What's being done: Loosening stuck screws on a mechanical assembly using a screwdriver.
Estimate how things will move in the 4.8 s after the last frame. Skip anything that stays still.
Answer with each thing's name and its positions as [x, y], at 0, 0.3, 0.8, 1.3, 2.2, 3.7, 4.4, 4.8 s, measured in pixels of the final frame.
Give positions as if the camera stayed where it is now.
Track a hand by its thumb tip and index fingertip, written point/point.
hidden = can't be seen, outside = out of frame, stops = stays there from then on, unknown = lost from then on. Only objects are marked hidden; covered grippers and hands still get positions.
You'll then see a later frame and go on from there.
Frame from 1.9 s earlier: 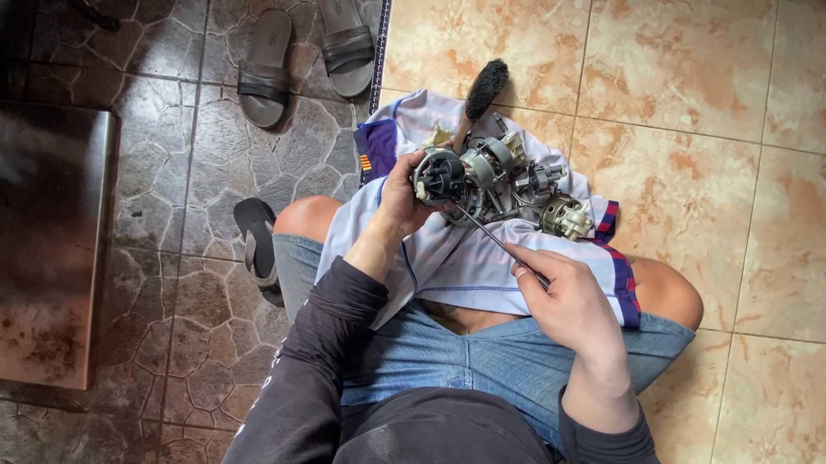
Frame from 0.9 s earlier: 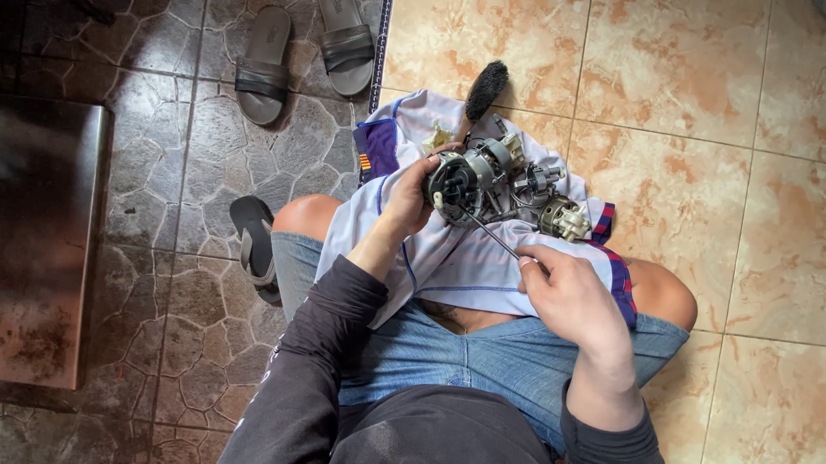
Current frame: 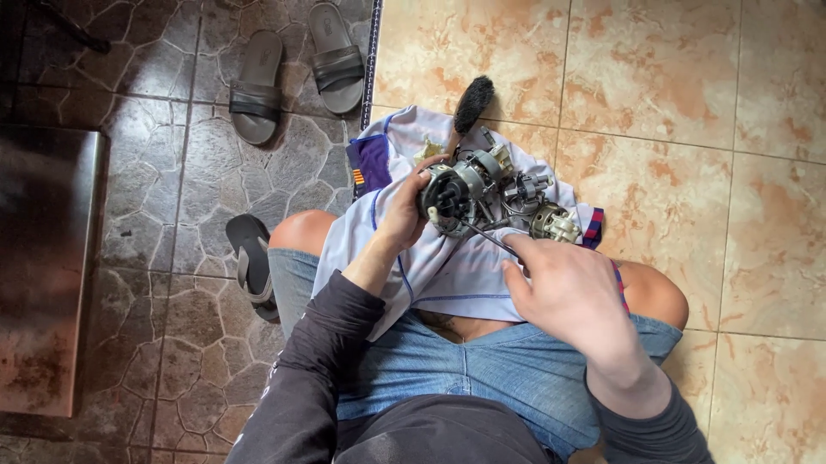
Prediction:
screwdriver with red and clear handle: [508, 251] [522, 255] [523, 238] [504, 234] [508, 209] [510, 221] [512, 203] [504, 215]
round motor assembly with black plastic cap: [447, 197] [444, 189] [430, 170] [423, 174] [428, 186] [441, 194] [441, 195] [444, 203]
left hand: [425, 176]/[441, 153] [416, 170]/[435, 141] [436, 183]/[421, 134] [440, 176]/[421, 136] [413, 160]/[438, 159] [446, 187]/[449, 154] [451, 188]/[442, 158] [459, 190]/[451, 169]
right hand: [511, 264]/[510, 245] [539, 274]/[521, 240] [531, 259]/[527, 240] [513, 247]/[504, 240] [602, 197]/[607, 188] [595, 205]/[563, 244] [609, 206]/[571, 186] [603, 207]/[568, 215]

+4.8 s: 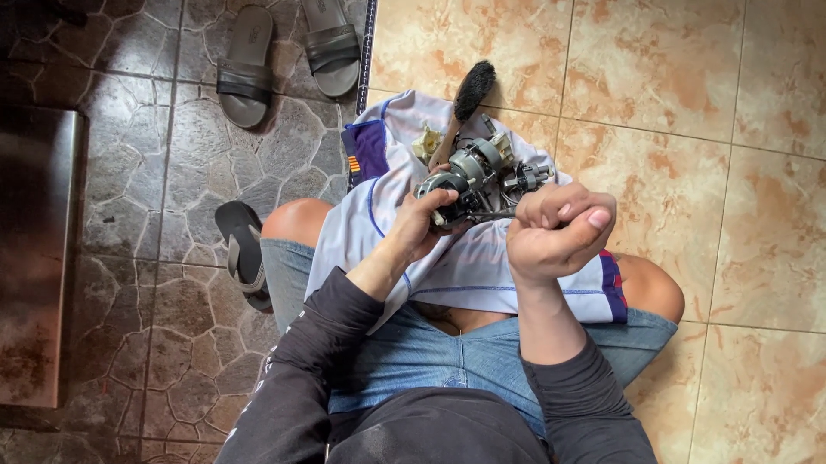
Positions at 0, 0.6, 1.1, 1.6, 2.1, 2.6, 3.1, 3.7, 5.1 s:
screwdriver with red and clear handle: [508, 214] [526, 218] [503, 230] [499, 223] [500, 230] [496, 232] [507, 221] [503, 221] [494, 235]
round motor assembly with black plastic cap: [444, 198] [424, 176] [427, 179] [426, 182] [424, 174] [429, 175] [436, 180] [439, 183] [435, 206]
left hand: [459, 186]/[451, 164] [441, 176]/[430, 144] [445, 184]/[436, 146] [446, 176]/[436, 166] [441, 163]/[432, 153] [423, 155]/[431, 131] [419, 155]/[433, 132] [423, 159]/[437, 135] [430, 183]/[445, 169]
right hand: [610, 208]/[574, 215] [578, 223]/[540, 204] [520, 240]/[508, 239] [523, 237]/[507, 224] [517, 241]/[511, 240] [517, 243]/[506, 237] [533, 240]/[519, 231] [526, 239]/[512, 230] [522, 252]/[517, 262]

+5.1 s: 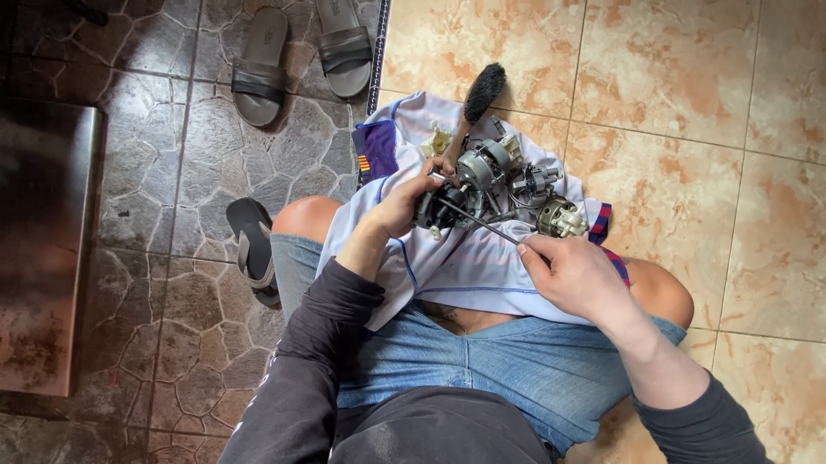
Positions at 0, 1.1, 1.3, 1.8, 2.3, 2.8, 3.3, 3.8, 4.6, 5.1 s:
screwdriver with red and clear handle: [501, 235] [504, 221] [547, 219] [503, 216] [530, 166] [511, 170] [559, 208] [546, 261] [540, 269] hidden
round motor assembly with black plastic cap: [441, 204] [435, 199] [438, 208] [448, 216] [468, 201] [451, 192] [443, 184] [460, 222] [469, 227] hidden
motor with slotted silver housing: [464, 206] [464, 206] [464, 206] [464, 206] [464, 206] [464, 206] [464, 206] [464, 206] [464, 206] [443, 196]
left hand: [437, 181]/[453, 167] [428, 167]/[448, 157] [427, 156]/[470, 170] [425, 150]/[465, 192] [451, 194]/[454, 142] [429, 157]/[450, 151] [429, 162]/[442, 151] [461, 195]/[471, 196] [459, 223]/[471, 214] [444, 161]/[435, 152]
right hand: [529, 252]/[523, 262] [548, 254]/[527, 231] [558, 239]/[549, 219] [474, 217]/[477, 217] [520, 189]/[501, 218] [498, 218]/[497, 187] [579, 244]/[610, 229] [590, 241]/[593, 247] [560, 248]/[566, 247] [447, 223]/[460, 226]

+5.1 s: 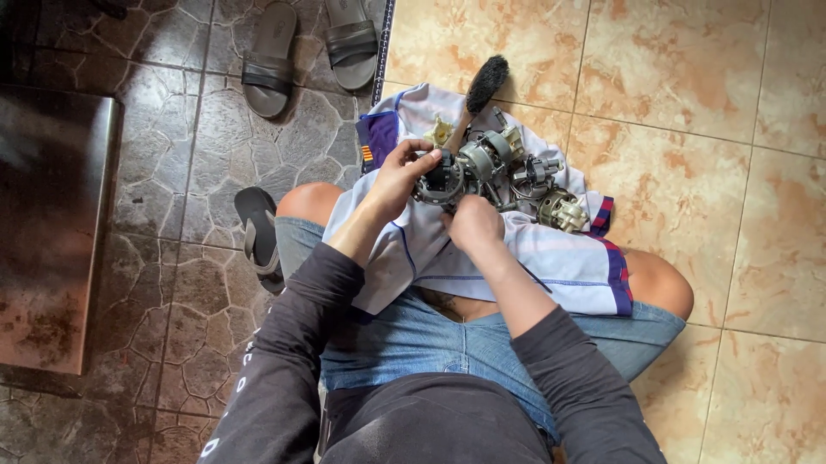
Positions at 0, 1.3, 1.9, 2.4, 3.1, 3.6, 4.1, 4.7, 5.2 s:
screwdriver with red and clear handle: hidden [527, 212] [507, 218] [497, 219] [491, 220] [493, 219] [492, 219] [491, 216] [508, 212]
motor with slotted silver housing: [439, 182] [509, 174] stops
left hand: [445, 153]/[437, 145] [428, 236]/[464, 192] [443, 240]/[451, 203] [434, 238]/[479, 200] [439, 244]/[472, 198] [439, 245]/[472, 197] [439, 245]/[472, 198] [455, 242]/[463, 191] [454, 245]/[455, 195]
right hand: [449, 217]/[461, 220] [551, 185]/[554, 186] [519, 201]/[529, 207] [506, 206]/[517, 214] [497, 205]/[508, 212] [502, 205]/[512, 212] [500, 205]/[510, 212] [505, 211]/[513, 199] [541, 201]/[537, 189]

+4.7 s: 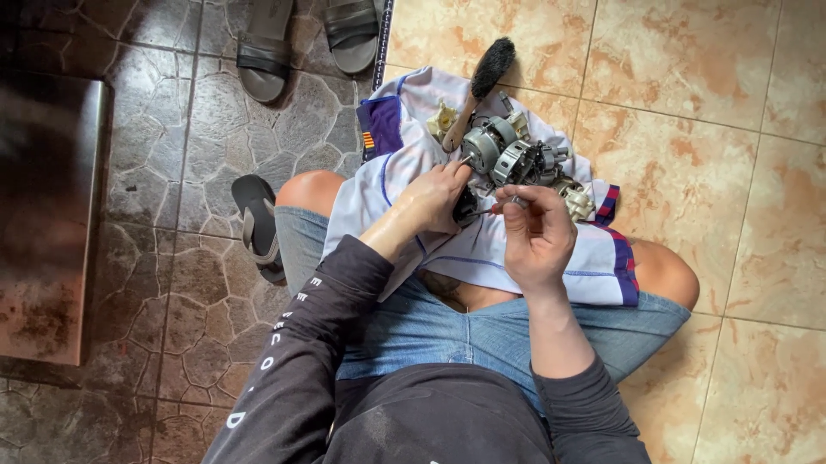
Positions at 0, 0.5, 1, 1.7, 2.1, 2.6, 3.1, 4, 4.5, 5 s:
screwdriver with red and clear handle: [496, 209] [513, 205] [505, 226] [491, 224] [491, 224] [480, 215] [486, 219] [499, 228] stops
left hand: [455, 232]/[463, 180] [454, 235]/[455, 185] [440, 240]/[468, 193] [443, 237]/[468, 195] stops
right hand: [510, 204]/[518, 191] [548, 194]/[544, 181] [510, 214]/[517, 221] [482, 219]/[508, 224] [483, 219]/[504, 218] [473, 203]/[469, 213] [517, 198]/[497, 223] [500, 220]/[522, 219] [495, 226]/[517, 233] [496, 228]/[517, 228]

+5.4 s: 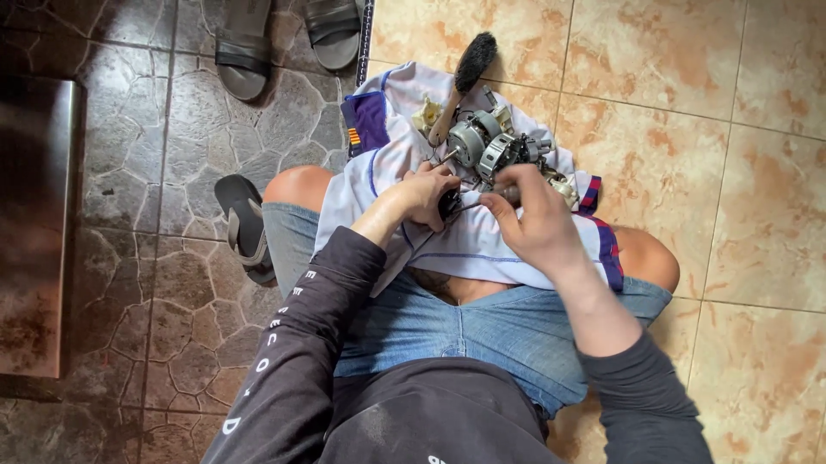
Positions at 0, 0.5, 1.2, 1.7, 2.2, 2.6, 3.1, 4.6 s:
screwdriver with red and clear handle: [494, 200] [481, 214] [499, 206] [507, 199] stops
right hand: [481, 198]/[496, 176] [479, 207]/[490, 204] [512, 195]/[517, 191] [530, 186]/[535, 188] [531, 186]/[537, 187] [509, 199]/[515, 200] [509, 201]/[515, 200] [505, 193]/[519, 190]

